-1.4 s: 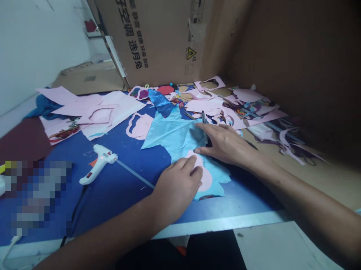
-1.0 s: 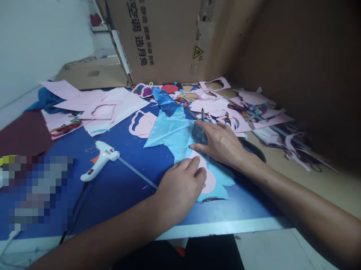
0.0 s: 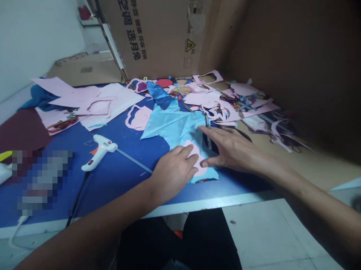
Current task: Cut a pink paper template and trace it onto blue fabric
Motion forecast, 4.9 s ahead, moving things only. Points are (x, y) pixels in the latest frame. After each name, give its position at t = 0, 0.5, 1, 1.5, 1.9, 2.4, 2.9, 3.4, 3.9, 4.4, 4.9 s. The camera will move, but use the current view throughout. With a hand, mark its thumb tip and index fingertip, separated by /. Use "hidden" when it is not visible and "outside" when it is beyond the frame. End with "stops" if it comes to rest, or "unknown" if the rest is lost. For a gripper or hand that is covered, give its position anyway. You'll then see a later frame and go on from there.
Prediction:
marker pen: (208, 131) (206, 133) (202, 132) (202, 140) (203, 146) (202, 147) (201, 148) stops
left hand: (196, 168)/(196, 159) (196, 168)/(198, 160) (196, 169)/(196, 163) (196, 170)/(194, 160) (195, 169)/(195, 163) (185, 162)/(193, 164) (185, 162)/(195, 163) (176, 166)/(182, 160) (174, 163)/(178, 158) (180, 161)/(182, 161) (190, 165)/(195, 159)
right hand: (202, 162)/(197, 128) (198, 158)/(193, 130) (196, 158)/(190, 131) (195, 159)/(187, 140) (196, 160)/(190, 145) (200, 155)/(193, 152) (197, 160)/(188, 149) (194, 169)/(190, 151) stops

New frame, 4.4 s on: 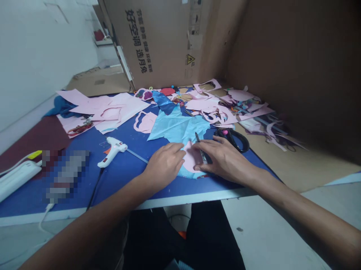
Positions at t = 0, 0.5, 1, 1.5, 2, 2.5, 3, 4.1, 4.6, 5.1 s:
marker pen: (200, 149) (201, 149) (204, 149) (203, 150) (202, 149) (203, 148) (202, 149) (218, 165) (214, 175) (218, 169)
left hand: (183, 159)/(185, 159) (192, 163)/(196, 158) (193, 164)/(197, 154) (194, 166)/(195, 157) (194, 165)/(196, 159) (193, 165)/(197, 157) (193, 162)/(197, 157) (194, 165)/(197, 158) (196, 163)/(199, 160) (197, 163)/(200, 161)
right hand: (196, 166)/(191, 150) (197, 165)/(190, 149) (197, 169)/(193, 149) (198, 168)/(192, 149) (198, 169)/(192, 150) (197, 168)/(193, 151) (195, 168)/(192, 150) (218, 168)/(204, 163) (214, 178)/(201, 173) (217, 173)/(203, 161)

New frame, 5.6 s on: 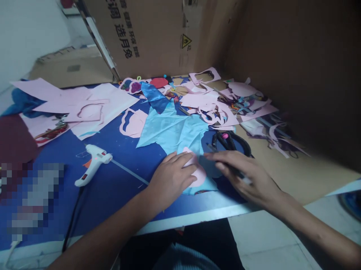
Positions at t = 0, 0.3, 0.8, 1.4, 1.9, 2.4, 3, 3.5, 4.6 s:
marker pen: (232, 167) (224, 171) (225, 192) (232, 186) (203, 123) (203, 131) (200, 133) (203, 134) (201, 135)
right hand: (217, 165)/(207, 161) (219, 173)/(205, 167) (224, 191)/(206, 186) (219, 182)/(206, 171) (190, 131)/(197, 139) (191, 136)/(195, 142) (189, 139)/(196, 145) (192, 141)/(202, 147) (189, 142)/(195, 145)

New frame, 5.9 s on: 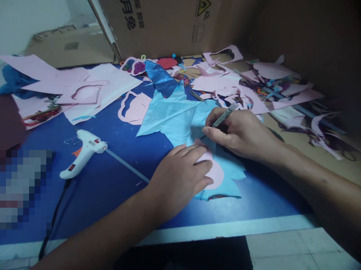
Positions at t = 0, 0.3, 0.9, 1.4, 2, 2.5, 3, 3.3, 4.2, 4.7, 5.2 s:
marker pen: (220, 121) (220, 121) (222, 122) (223, 123) (222, 123) (225, 123) (223, 124) (224, 124) (260, 129) (250, 137) (238, 138)
right hand: (203, 130)/(213, 136) (202, 130)/(213, 136) (207, 132)/(213, 137) (207, 134)/(214, 139) (206, 132)/(211, 138) (209, 132)/(216, 138) (209, 133)/(217, 140) (209, 133)/(217, 139) (232, 133)/(234, 140) (222, 140)/(225, 148) (217, 141)/(218, 146)

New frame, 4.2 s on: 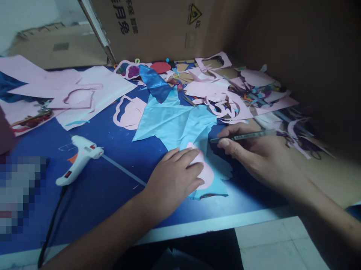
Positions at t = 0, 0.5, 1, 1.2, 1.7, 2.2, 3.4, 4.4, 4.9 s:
marker pen: (243, 137) (234, 143) (225, 143) (224, 143) (225, 144) (225, 144) (222, 143) (228, 147) (228, 148)
right hand: (220, 140)/(221, 145) (211, 146)/(214, 152) (207, 146)/(208, 150) (206, 147)/(207, 150) (207, 147)/(208, 150) (208, 147)/(209, 151) (206, 146)/(206, 149) (209, 149)/(210, 152) (210, 150)/(210, 152)

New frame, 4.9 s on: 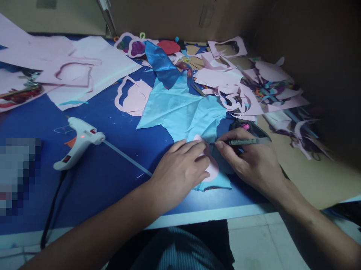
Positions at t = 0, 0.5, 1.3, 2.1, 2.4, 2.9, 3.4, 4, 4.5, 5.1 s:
marker pen: (239, 143) (244, 145) (236, 127) (235, 127) (235, 127) (236, 126) (238, 133) (237, 133) stops
right hand: (219, 144)/(218, 146) (220, 146)/(221, 149) (216, 134)/(222, 144) (215, 135)/(221, 144) (215, 134)/(221, 143) (213, 132)/(221, 142) (218, 139)/(223, 149) stops

